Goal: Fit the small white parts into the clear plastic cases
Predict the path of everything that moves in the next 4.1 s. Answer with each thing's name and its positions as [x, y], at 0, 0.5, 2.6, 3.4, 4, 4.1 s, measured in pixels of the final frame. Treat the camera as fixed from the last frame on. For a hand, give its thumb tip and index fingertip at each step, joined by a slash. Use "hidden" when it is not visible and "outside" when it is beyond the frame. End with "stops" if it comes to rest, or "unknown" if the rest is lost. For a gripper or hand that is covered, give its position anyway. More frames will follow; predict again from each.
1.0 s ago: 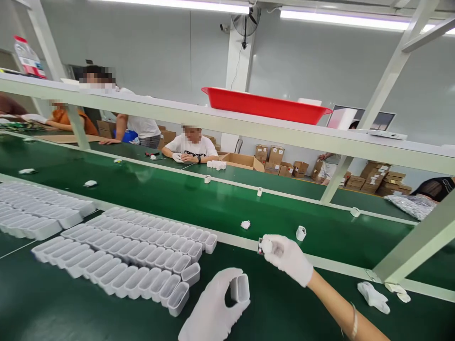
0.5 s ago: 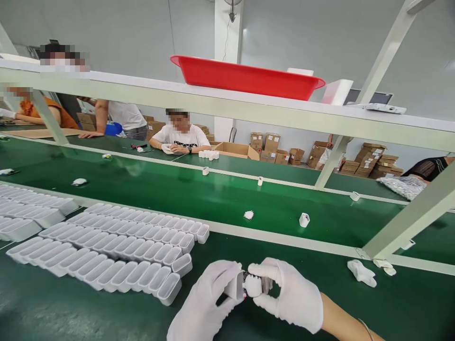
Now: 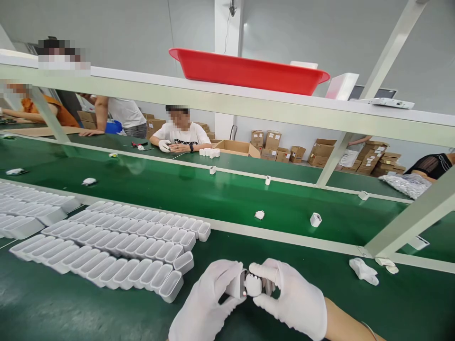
translucent white plastic case: [236, 285] [247, 300] [307, 225] stops
small white part: [253, 285] [251, 296] hidden hidden hidden hidden
translucent white plastic case: [183, 262] [183, 262] [239, 289] [236, 301] stops
small white part: [259, 215] [259, 215] [299, 227] [253, 309] stops
left hand: [237, 285]/[243, 269] [243, 308]/[250, 280] [234, 292]/[234, 290] [229, 298]/[234, 283] [226, 297]/[234, 289] [225, 298]/[234, 290]
right hand: [259, 295]/[250, 287] [249, 329]/[240, 257] [290, 220]/[288, 222] [251, 330]/[245, 300] [251, 332]/[244, 295] [254, 330]/[245, 294]

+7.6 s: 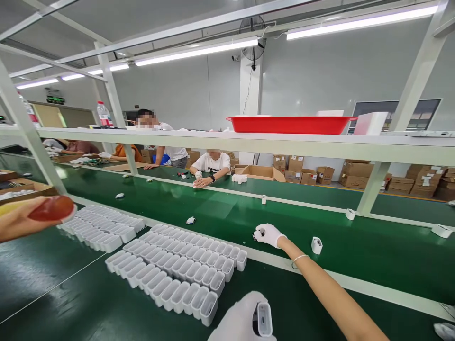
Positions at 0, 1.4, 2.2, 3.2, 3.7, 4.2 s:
translucent white plastic case: [264, 319] [281, 333] outside [304, 281] [396, 270] [396, 270]
small white part: [257, 235] [301, 336] outside hidden hidden hidden
translucent white plastic case: [209, 308] [209, 308] [209, 308] outside [281, 335] [275, 320]
left hand: [260, 312]/[260, 305] outside/[276, 315] outside/[290, 323] [292, 330]/[287, 316] [271, 311]/[273, 298] [178, 275]/[187, 267]
right hand: [254, 231]/[255, 232] outside outside/[277, 312] [298, 284]/[298, 272] unknown

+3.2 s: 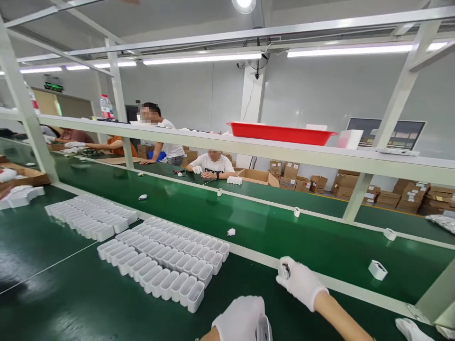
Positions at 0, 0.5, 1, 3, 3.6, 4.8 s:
translucent white plastic case: [284, 271] [359, 261] stops
translucent white plastic case: [264, 329] [259, 314] [253, 293] [267, 320] [269, 337] hidden
small white part: [231, 232] [231, 232] hidden [274, 320] [274, 328] hidden
left hand: [271, 315]/[268, 304] [253, 293]/[256, 284] [175, 251]/[182, 245] [268, 324]/[264, 302] outside/[270, 317] [96, 248]/[92, 226]

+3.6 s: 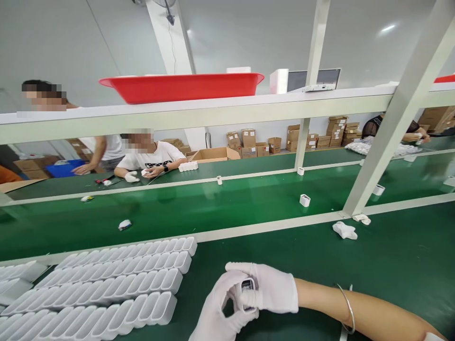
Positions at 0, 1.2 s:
left hand: [250, 301]/[244, 278] outside
right hand: [233, 300]/[226, 265] outside

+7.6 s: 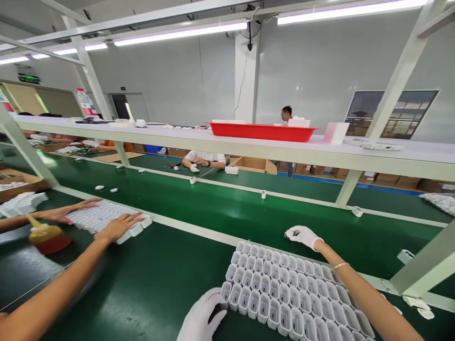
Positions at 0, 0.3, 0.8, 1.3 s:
small white part: [289, 234] [301, 248] [298, 328] outside
translucent white plastic case: [225, 294] [220, 300] [252, 335] outside
left hand: [225, 310]/[231, 305] [205, 270]/[205, 262] [163, 237]/[173, 230] [156, 238]/[169, 228]
right hand: [287, 233]/[289, 234] [302, 254]/[298, 243] outside/[291, 310] outside/[286, 321]

